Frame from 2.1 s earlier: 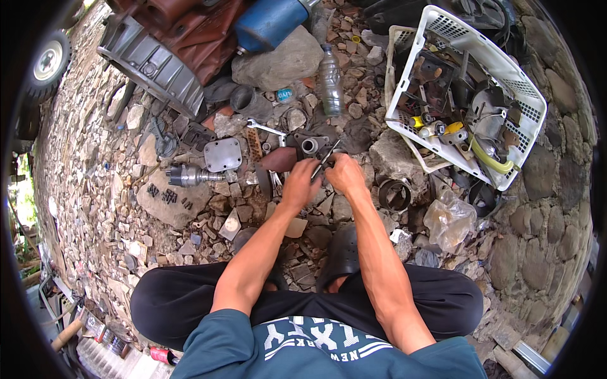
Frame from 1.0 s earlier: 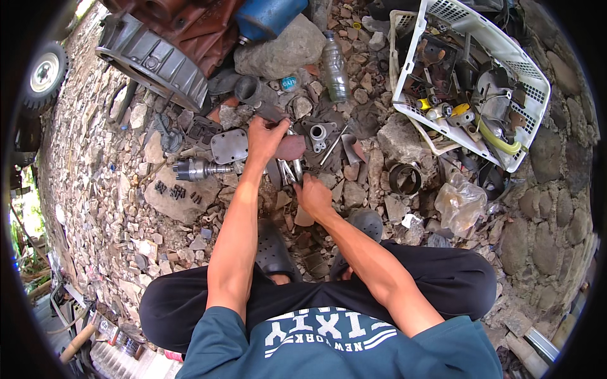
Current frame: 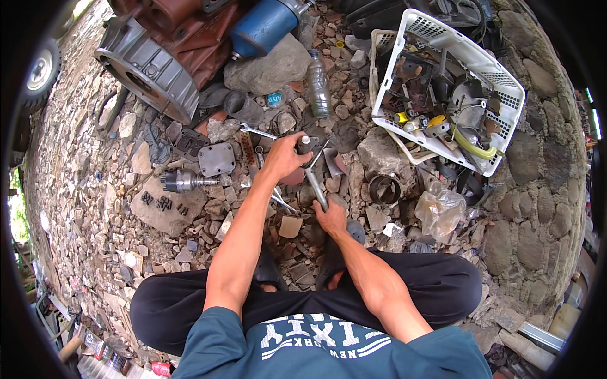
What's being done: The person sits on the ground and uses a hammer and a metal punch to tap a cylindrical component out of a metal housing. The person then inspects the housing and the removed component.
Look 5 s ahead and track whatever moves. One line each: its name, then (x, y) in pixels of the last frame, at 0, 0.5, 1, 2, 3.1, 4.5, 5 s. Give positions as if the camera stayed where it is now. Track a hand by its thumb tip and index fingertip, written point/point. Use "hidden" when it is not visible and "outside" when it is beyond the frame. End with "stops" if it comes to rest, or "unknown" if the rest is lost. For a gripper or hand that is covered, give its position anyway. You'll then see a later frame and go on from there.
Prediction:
grey metal pipe used as a hammer: (317, 189) (339, 143) (360, 144) (357, 151) (349, 184) (363, 184) (353, 182)
dark-handled metal punch: (303, 145) (310, 146) (294, 131) (332, 158) (332, 161) stops
left hand: (309, 153)/(304, 143) (312, 155)/(310, 136) (301, 140)/(302, 127) (335, 165)/(334, 149) (335, 161)/(331, 157) (332, 169)/(332, 161) (329, 167)/(330, 158)
right hand: (314, 201)/(325, 205) (320, 153)/(326, 158) (337, 148)/(345, 153) (339, 157)/(348, 159) (337, 192)/(339, 204) (341, 193)/(341, 204) (336, 193)/(336, 205)

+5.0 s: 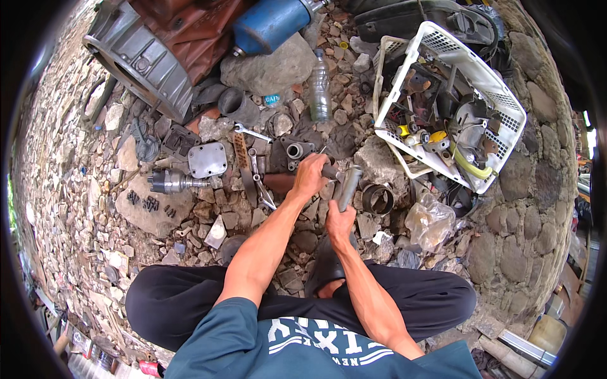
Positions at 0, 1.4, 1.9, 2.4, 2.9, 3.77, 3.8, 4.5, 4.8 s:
grey metal pipe used as a hammer: (348, 190) (354, 190) (352, 191) (341, 192) (340, 193) (340, 194) (335, 192) (346, 194) (353, 191)
dark-handled metal punch: (328, 171) (329, 186) (327, 180) (322, 175) (323, 178) (317, 178) (317, 180) (326, 180) (326, 179)
left hand: (324, 174)/(326, 165) (327, 184)/(328, 177) (325, 180)/(325, 175) (323, 176)/(322, 172) (321, 179)/(321, 174) (315, 180)/(315, 174) (314, 181)/(315, 175) (322, 179)/(324, 174) (324, 180)/(324, 174)

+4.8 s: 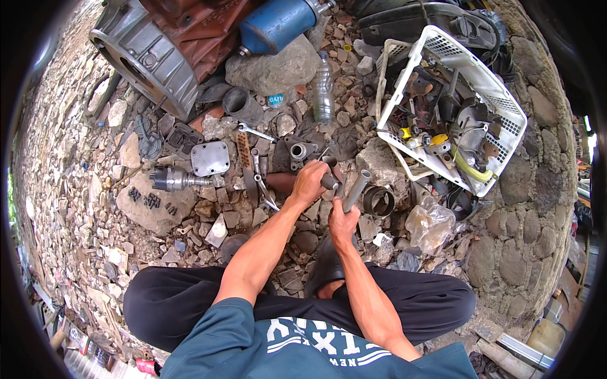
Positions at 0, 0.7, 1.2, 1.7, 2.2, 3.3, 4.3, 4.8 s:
grey metal pipe used as a hammer: (355, 192) (350, 193) (357, 196) (355, 192) (341, 189) (348, 192) (353, 195) (356, 194)

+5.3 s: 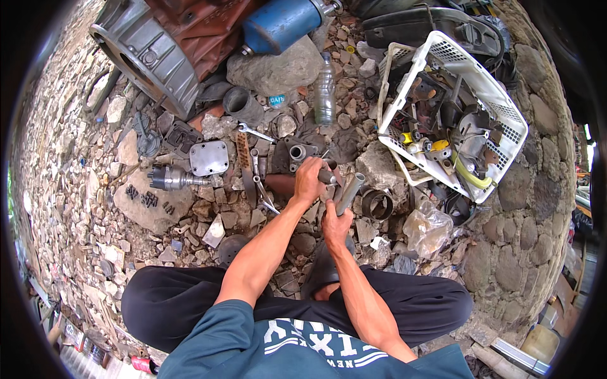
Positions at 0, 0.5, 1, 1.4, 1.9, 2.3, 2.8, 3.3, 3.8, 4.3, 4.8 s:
grey metal pipe used as a hammer: (348, 195) (354, 190) (336, 189) (356, 191) (349, 188) (336, 187) (318, 193) stops
dark-handled metal punch: (325, 176) (322, 170) (323, 172) (326, 176) (319, 174) (322, 200) (307, 186) (310, 180) (351, 150) (321, 135) (292, 130)
left hand: (326, 171)/(324, 170) (326, 169)/(323, 167) (326, 173)/(323, 170) (325, 174)/(324, 169) (319, 175)/(317, 170) (323, 195)/(320, 192) (301, 191)/(304, 180) (286, 164)/(283, 159) (290, 161)/(285, 159) (285, 160)/(279, 155) (283, 161)/(275, 163)
right hand: (329, 200)/(329, 211) (331, 193)/(330, 204) (326, 201)/(326, 212) (331, 199)/(330, 210) (330, 200)/(328, 212) (324, 195)/(327, 203) (322, 174)/(325, 179) (305, 187)/(313, 178) (354, 155)/(368, 157) (320, 144)/(331, 145) (294, 142)/(303, 127)

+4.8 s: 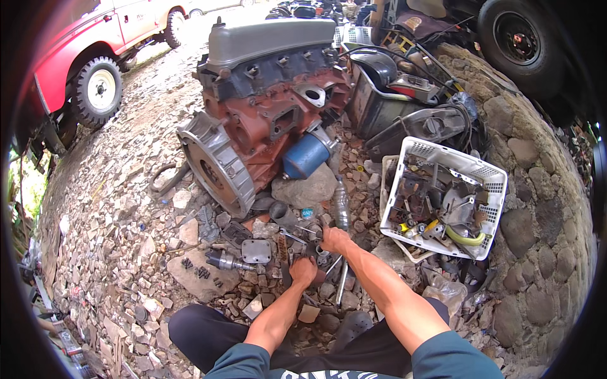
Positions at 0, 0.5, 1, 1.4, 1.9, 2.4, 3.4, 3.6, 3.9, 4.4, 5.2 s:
dark-handled metal punch: (321, 235) (316, 248) (335, 205) (388, 184) (405, 203) (409, 208) (398, 217) (408, 211) (412, 216) (392, 208) (354, 240)
flanged metal housing: (311, 252) (301, 250) (321, 218) (370, 191) (388, 188) (388, 192) (386, 194) (388, 195) (391, 194) (363, 198) (326, 185)
left hand: (314, 260)/(308, 262) (309, 251)/(303, 250) (329, 219)/(332, 225) (353, 209)/(360, 200) (366, 210)/(370, 200) (361, 201)/(367, 207) (356, 215)/(368, 207) (353, 215)/(373, 208) (353, 211)/(370, 206) (339, 194)/(361, 193) (299, 182)/(324, 153)
right hand: (322, 243)/(329, 233) (321, 253)/(327, 247) (332, 216)/(349, 211) (374, 191)/(386, 184) (385, 210)/(398, 184) (386, 214)/(401, 187) (381, 222)/(394, 190) (384, 215)/(400, 187) (384, 218)/(401, 188) (373, 216)/(384, 192) (354, 255)/(344, 213)

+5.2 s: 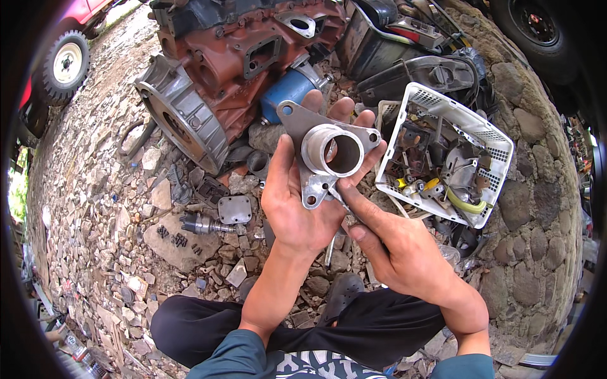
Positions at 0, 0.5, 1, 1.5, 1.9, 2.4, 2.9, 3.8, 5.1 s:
dark-handled metal punch: (358, 218) (370, 233) (368, 234) (353, 241) (351, 242) (330, 205) (308, 211) hidden hidden
flanged metal housing: (329, 149) (321, 157) (322, 163) (313, 155) (303, 147) (229, 140) (277, 140) (320, 153) (290, 163)
reddish-brown sandpaper piece: (302, 235) (302, 235) (302, 235) (302, 235) (302, 235) (302, 235) (292, 231) (344, 164) (327, 196)
left hand: (277, 135)/(315, 92) (262, 146)/(302, 90) (263, 151)/(307, 103) (268, 150)/(300, 121) (260, 143)/(290, 112) (228, 140)/(233, 126) (259, 153)/(278, 121) (259, 131)/(302, 132) (233, 152)/(270, 145)
right hand: (356, 236)/(345, 180) (357, 238)/(347, 182) (352, 236)/(342, 193) (336, 208)/(331, 178) (334, 207)/(325, 176) (321, 201)/(324, 201) (297, 231)/(295, 222) (370, 185)/(357, 160) (330, 200)/(329, 174)

